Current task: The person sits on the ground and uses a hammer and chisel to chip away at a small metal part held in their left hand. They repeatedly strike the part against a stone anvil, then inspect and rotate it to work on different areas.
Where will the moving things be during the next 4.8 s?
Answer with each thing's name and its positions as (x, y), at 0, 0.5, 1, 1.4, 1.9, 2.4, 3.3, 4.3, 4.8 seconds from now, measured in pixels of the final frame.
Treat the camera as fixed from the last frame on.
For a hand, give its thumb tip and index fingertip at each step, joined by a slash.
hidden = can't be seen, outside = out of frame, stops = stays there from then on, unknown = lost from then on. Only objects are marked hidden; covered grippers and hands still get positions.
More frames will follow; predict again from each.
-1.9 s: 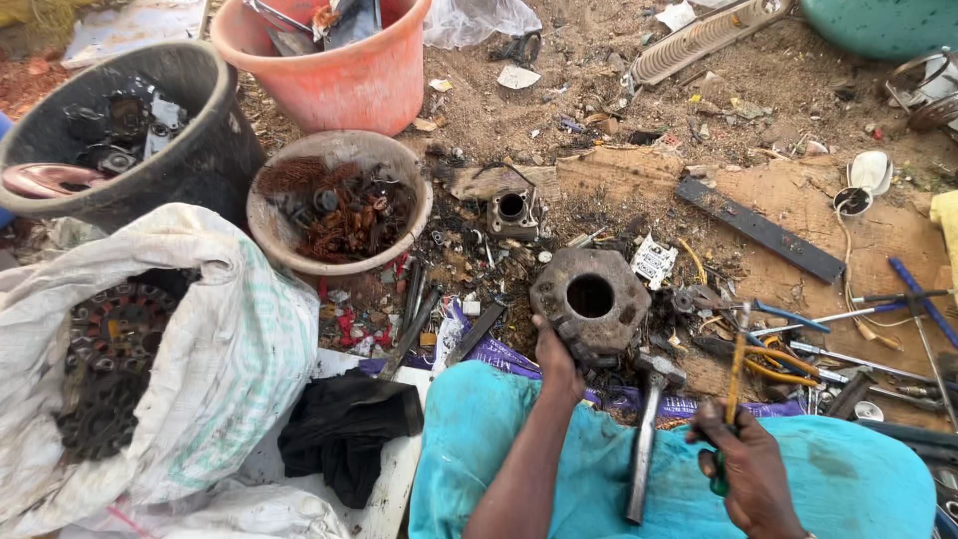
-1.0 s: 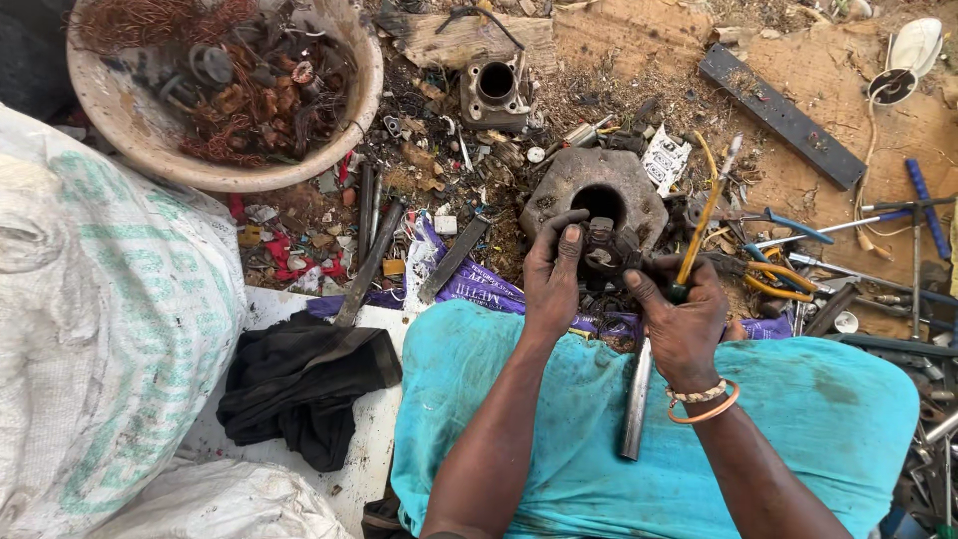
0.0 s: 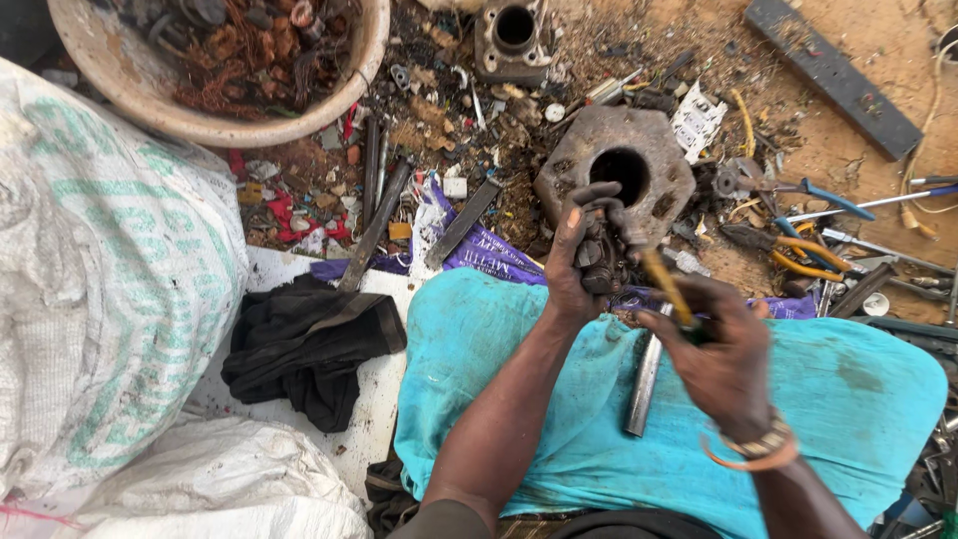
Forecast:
dark round stator with copper windings: (602, 249) (602, 248) (601, 254) (601, 268) (604, 275) (616, 281) (612, 248) (608, 257) (602, 260)
yellow screwdriver with green handle: (669, 289) (706, 359) (704, 360) (685, 363) (690, 361) (691, 366) (736, 353) (714, 354) (715, 349)
left hand: (573, 214)/(609, 188) (575, 211)/(622, 192) (572, 217)/(630, 198) (559, 219)/(637, 220) (562, 211)/(634, 218) (595, 228)/(666, 233) (580, 195)/(623, 198) (581, 195)/(599, 199) (583, 198)/(598, 201)
right hand: (650, 327)/(680, 286) (738, 409)/(740, 371) (745, 417)/(740, 375) (722, 412)/(717, 374) (720, 407)/(716, 371) (720, 411)/(718, 377) (783, 395)/(770, 365) (745, 399)/(734, 353) (737, 393)/(722, 350)

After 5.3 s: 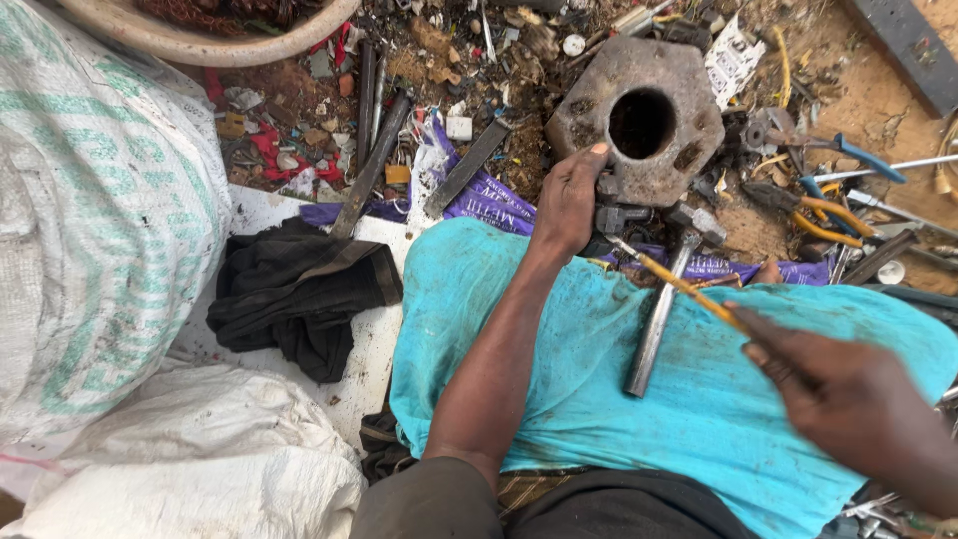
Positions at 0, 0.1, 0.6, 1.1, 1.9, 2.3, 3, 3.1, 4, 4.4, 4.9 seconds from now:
yellow screwdriver with green handle: (718, 311) (739, 312) (714, 298) (709, 312) (712, 308) (731, 311) (712, 306) (715, 305) (766, 312) (748, 323) (726, 310)
left hand: (594, 148)/(617, 147) (602, 149)/(623, 173) (593, 142)/(607, 139) (592, 147)/(593, 150) (601, 146)/(619, 172) (612, 153)/(622, 184) (618, 162)/(629, 186) (612, 158)/(620, 181) (625, 159)/(642, 172) (630, 164)/(631, 179) (621, 167)/(622, 183)
right hand: (755, 358)/(741, 310) (761, 350)/(746, 315) (753, 349)/(735, 295) (725, 355)/(723, 298) (747, 356)/(734, 301) (768, 335)/(743, 319) (749, 351)/(726, 292) (746, 356)/(727, 297) (795, 356)/(791, 319) (786, 345)/(760, 330) (768, 361)/(752, 307)

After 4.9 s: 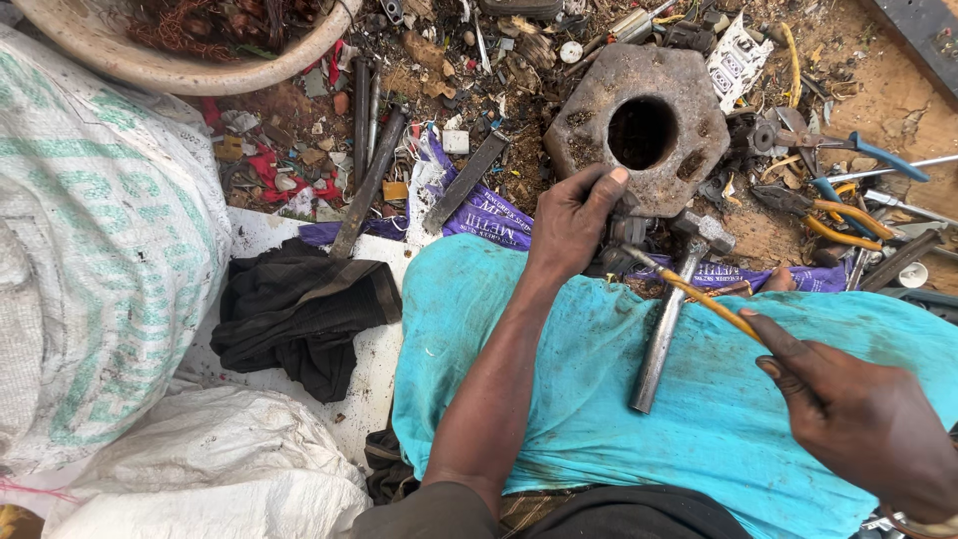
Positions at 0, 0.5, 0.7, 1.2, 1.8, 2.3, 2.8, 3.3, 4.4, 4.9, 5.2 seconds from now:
dark round stator with copper windings: (626, 237) (625, 239) (622, 234) (600, 221) (612, 234) (615, 231) (607, 222) (617, 222) (630, 211) (615, 194) (620, 202)
yellow screwdriver with green handle: (737, 320) (748, 336) (732, 319) (712, 303) (738, 330) (724, 323) (737, 320) (731, 305) (696, 226) (678, 208) (725, 166)
left hand: (622, 178)/(625, 192) (627, 180)/(634, 199) (622, 175)/(629, 179) (585, 162)/(605, 177) (611, 170)/(627, 181) (606, 166)/(617, 155) (593, 164)/(616, 161) (622, 162)/(638, 170) (610, 146)/(607, 166) (569, 138)/(594, 162) (571, 144)/(602, 158)
right hand: (781, 374)/(763, 317) (775, 388)/(756, 349) (759, 374)/(751, 314) (743, 361)/(748, 306) (769, 373)/(750, 322) (752, 367)/(739, 314) (757, 358)/(734, 301) (755, 350)/(736, 293) (677, 278)/(701, 262) (647, 226)/(665, 215) (659, 222)/(674, 214)

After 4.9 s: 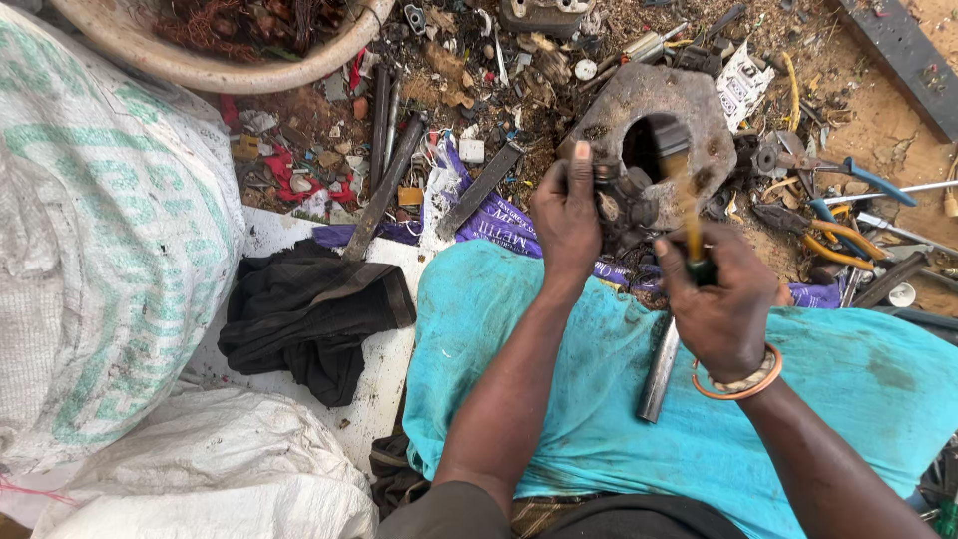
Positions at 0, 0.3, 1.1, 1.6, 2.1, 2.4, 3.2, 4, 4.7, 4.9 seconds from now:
dark round stator with copper windings: (626, 207) (628, 215) (553, 194) (582, 204) (579, 183) (560, 179) (567, 178) (538, 180) (530, 170) (538, 175)
yellow screwdriver with green handle: (690, 222) (734, 183) (735, 203) (771, 219) stops
left hand: (583, 151)/(605, 175) (583, 157)/(611, 173) (509, 145)/(553, 151) (570, 152)/(570, 163) (592, 150)/(568, 160) (578, 147)/(555, 158) (577, 141)/(561, 154) (556, 144)/(532, 151) (515, 133)/(513, 141) (526, 137)/(522, 149)
right hand: (658, 238)/(676, 228) (667, 235)/(682, 229) (700, 227)/(718, 213) (650, 255)/(638, 231) (685, 244)/(657, 232) (710, 297)/(672, 274) (737, 230)/(729, 183) (671, 300)/(640, 281) (665, 226)/(679, 167) (641, 221)/(633, 166)

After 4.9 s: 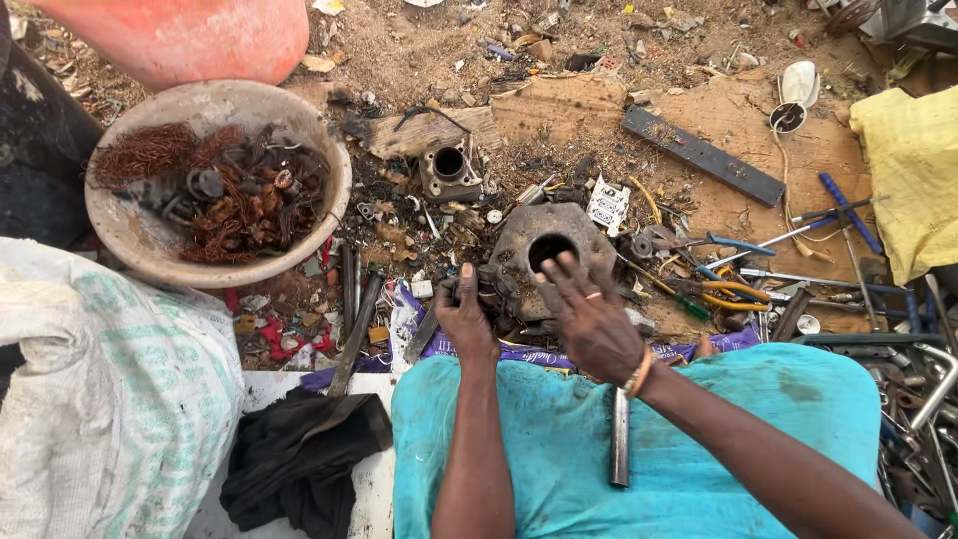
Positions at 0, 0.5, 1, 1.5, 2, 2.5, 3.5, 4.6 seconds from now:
dark round stator with copper windings: (482, 295) (484, 297) (463, 299) (439, 297) (477, 297) (486, 299) (485, 295) (496, 300)
left hand: (464, 269)/(466, 278) (463, 271)/(461, 280) (439, 272)/(439, 279) (403, 284)/(409, 285) (460, 275)/(454, 285) (477, 271)/(466, 283) (465, 266)/(471, 273) (489, 279)/(480, 283)
right hand: (571, 311)/(547, 271) (552, 335)/(524, 314) (583, 351)/(569, 338) (613, 286)/(594, 271) (561, 330)/(546, 283) (562, 338)/(536, 313) (634, 264)/(608, 229) (615, 283)/(597, 262)

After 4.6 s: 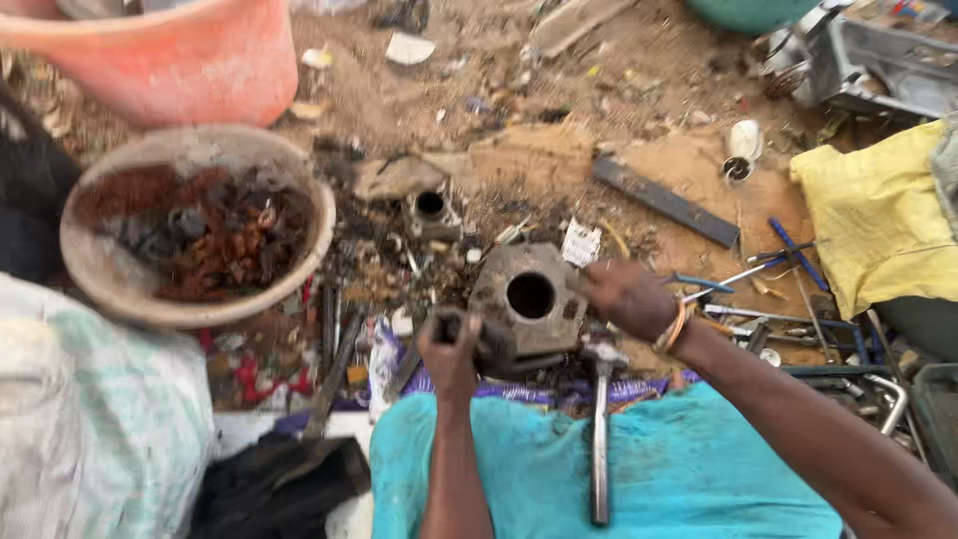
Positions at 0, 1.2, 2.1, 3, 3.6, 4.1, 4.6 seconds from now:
dark round stator with copper windings: (476, 338) (473, 332) (448, 341) (462, 333) (466, 323) stops
left hand: (469, 318)/(460, 322) (462, 302)/(459, 311) (425, 314)/(428, 321) (448, 299)/(442, 314) (456, 296)/(451, 309) (430, 300)/(430, 309) (458, 291)/(438, 296)
right hand: (591, 320)/(573, 301) (527, 358)/(513, 343) (580, 366)/(559, 357) (559, 357)/(526, 343) (576, 277)/(560, 270) (536, 340)/(499, 320) (582, 357)/(558, 351)

